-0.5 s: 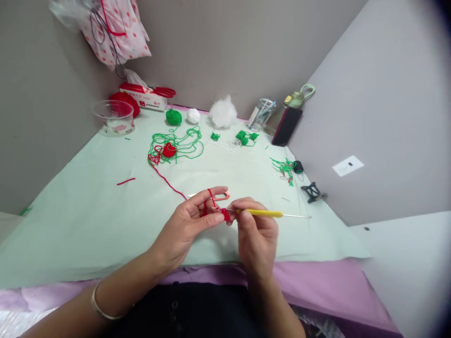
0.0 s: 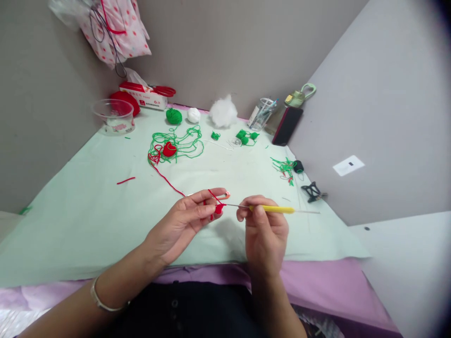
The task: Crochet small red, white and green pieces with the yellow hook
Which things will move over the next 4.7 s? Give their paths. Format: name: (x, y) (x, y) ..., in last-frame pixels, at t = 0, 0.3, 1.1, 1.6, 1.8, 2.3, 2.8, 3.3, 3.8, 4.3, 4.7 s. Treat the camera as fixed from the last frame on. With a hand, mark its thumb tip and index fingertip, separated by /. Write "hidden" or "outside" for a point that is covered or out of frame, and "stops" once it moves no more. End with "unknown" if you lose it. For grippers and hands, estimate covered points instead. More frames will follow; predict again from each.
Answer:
yellow crochet hook: (272, 209) (245, 247) (255, 247) (260, 229) (269, 228) (242, 247) (270, 211) (268, 212) (272, 210) (278, 216) (278, 216)
small red crochet piece with trailing yarn: (218, 209) (221, 215) (223, 215) (226, 213) (222, 210) (221, 215) (221, 213) (226, 211) (223, 214) stops
left hand: (219, 204)/(225, 192) (228, 209)/(224, 183) (225, 205)/(229, 193) (230, 205)/(229, 191) (224, 201)/(227, 192) (234, 210)/(228, 188) (222, 204)/(224, 185) (229, 205)/(229, 192) (228, 206)/(225, 185) (229, 210)/(225, 188) (229, 211)/(224, 188)
right hand: (256, 204)/(248, 203) (229, 214)/(222, 206) (231, 219)/(224, 208) (231, 214)/(223, 205) (239, 214)/(233, 206) (227, 216)/(220, 205) (253, 207)/(243, 207) (247, 207)/(238, 203) (252, 205)/(242, 203) (257, 211)/(247, 209) (256, 211)/(243, 210)

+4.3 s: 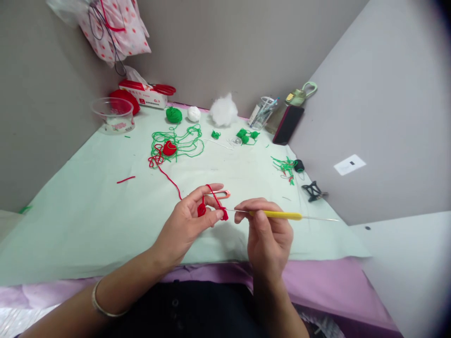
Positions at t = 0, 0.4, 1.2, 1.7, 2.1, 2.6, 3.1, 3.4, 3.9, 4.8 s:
yellow crochet hook: (279, 215) (279, 215) (274, 211) (277, 215) (279, 232) (274, 203) (287, 199) (283, 215) (282, 252) (270, 234)
small red crochet piece with trailing yarn: (224, 215) (224, 216) (227, 219) (226, 216) (224, 214) (251, 210) (266, 206) (241, 211) (236, 211) (233, 217)
left hand: (229, 209)/(225, 187) (229, 210)/(225, 187) (230, 211)/(217, 178) (228, 211)/(214, 175) (228, 210)/(211, 173) (212, 201)/(215, 187) (129, 140)/(125, 140) (198, 164)/(228, 158) (232, 200)/(237, 185) (238, 210)/(228, 179)
right hand: (257, 210)/(247, 208) (256, 210)/(244, 209) (257, 208)/(247, 210) (255, 210)/(246, 209) (247, 220)/(237, 214) (262, 200)/(254, 201) (278, 195)/(267, 195) (256, 207)/(246, 203) (244, 218)/(242, 211) (236, 216)/(229, 207)

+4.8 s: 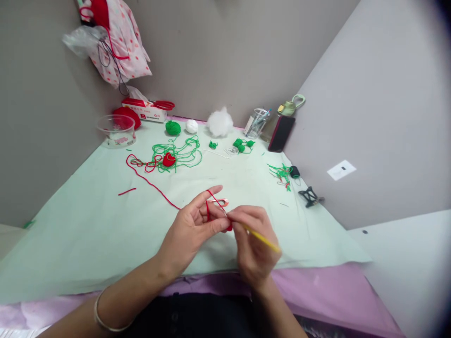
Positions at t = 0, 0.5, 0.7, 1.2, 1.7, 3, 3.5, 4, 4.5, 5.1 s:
yellow crochet hook: (264, 240) (265, 226) (267, 224) (271, 223) (238, 262) (243, 257) (253, 251) (249, 259) (268, 231) (266, 227)
left hand: (234, 218)/(224, 189) (233, 216)/(231, 194) (232, 220)/(230, 193) (229, 212)/(232, 196) (228, 212)/(227, 196) (232, 214)/(231, 198) (231, 216)/(227, 193) (228, 213)/(226, 194) (232, 217)/(233, 202) (230, 211)/(229, 195)
right hand: (233, 224)/(226, 215) (243, 217)/(237, 213) (240, 216)/(235, 211) (243, 214)/(237, 210) (230, 228)/(222, 219) (230, 224)/(224, 215) (233, 220)/(227, 213) (232, 229)/(223, 221) (239, 218)/(231, 213) (243, 214)/(236, 210)

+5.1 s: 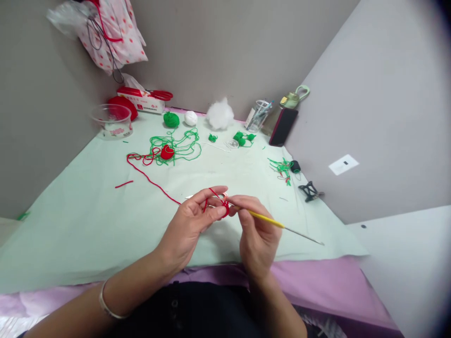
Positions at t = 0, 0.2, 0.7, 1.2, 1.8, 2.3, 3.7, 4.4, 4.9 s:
yellow crochet hook: (266, 220) (257, 234) (269, 226) (266, 218) (276, 219) (276, 219) (264, 213) (272, 223) (270, 233)
right hand: (243, 207)/(236, 203) (232, 213)/(225, 205) (243, 213)/(237, 207) (242, 213)/(232, 209) (247, 214)/(234, 209) (251, 211)/(240, 208) (248, 208)/(239, 207) (246, 213)/(241, 207) (243, 217)/(237, 209)

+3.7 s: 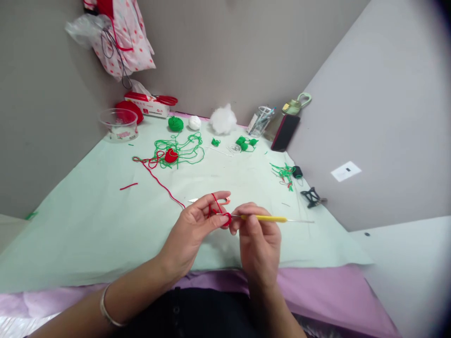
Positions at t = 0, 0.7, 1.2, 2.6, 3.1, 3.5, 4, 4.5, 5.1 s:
yellow crochet hook: (268, 219) (276, 229) (274, 238) (276, 222) (272, 232) (262, 256) (271, 232) (278, 242) (274, 226)
left hand: (232, 210)/(230, 193) (233, 210)/(231, 194) (231, 214)/(232, 201) (227, 207)/(229, 192) (232, 215)/(233, 194) (230, 213)/(229, 192) (235, 218)/(236, 202) (229, 209)/(231, 197) (229, 213)/(231, 200)
right hand: (252, 213)/(243, 212) (249, 218)/(246, 212) (247, 222)/(241, 214) (264, 216)/(252, 211) (243, 218)/(237, 211) (235, 227)/(226, 219) (246, 218)/(237, 214) (250, 223)/(243, 215) (255, 218)/(245, 215)

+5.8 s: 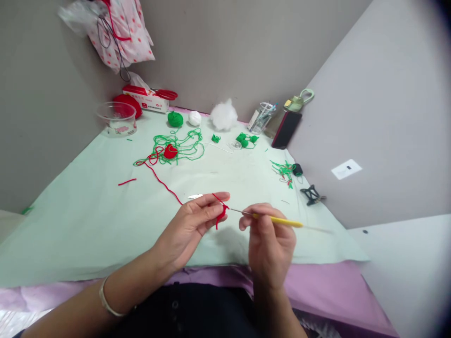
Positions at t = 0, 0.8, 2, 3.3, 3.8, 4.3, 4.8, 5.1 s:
yellow crochet hook: (280, 222) (260, 219) (244, 221) (261, 220) (260, 217) (264, 233) (266, 207) (278, 236)
left hand: (227, 206)/(229, 197) (232, 214)/(232, 189) (209, 204)/(215, 179) (229, 208)/(223, 180) (226, 206)/(221, 180) (229, 209)/(217, 174) (229, 205)/(229, 186) (227, 206)/(225, 185)
right hand: (256, 213)/(246, 211) (233, 210)/(235, 207) (215, 218)/(224, 217) (234, 207)/(232, 201) (235, 208)/(232, 201) (232, 219)/(225, 208) (251, 205)/(240, 205) (246, 222)/(235, 215)

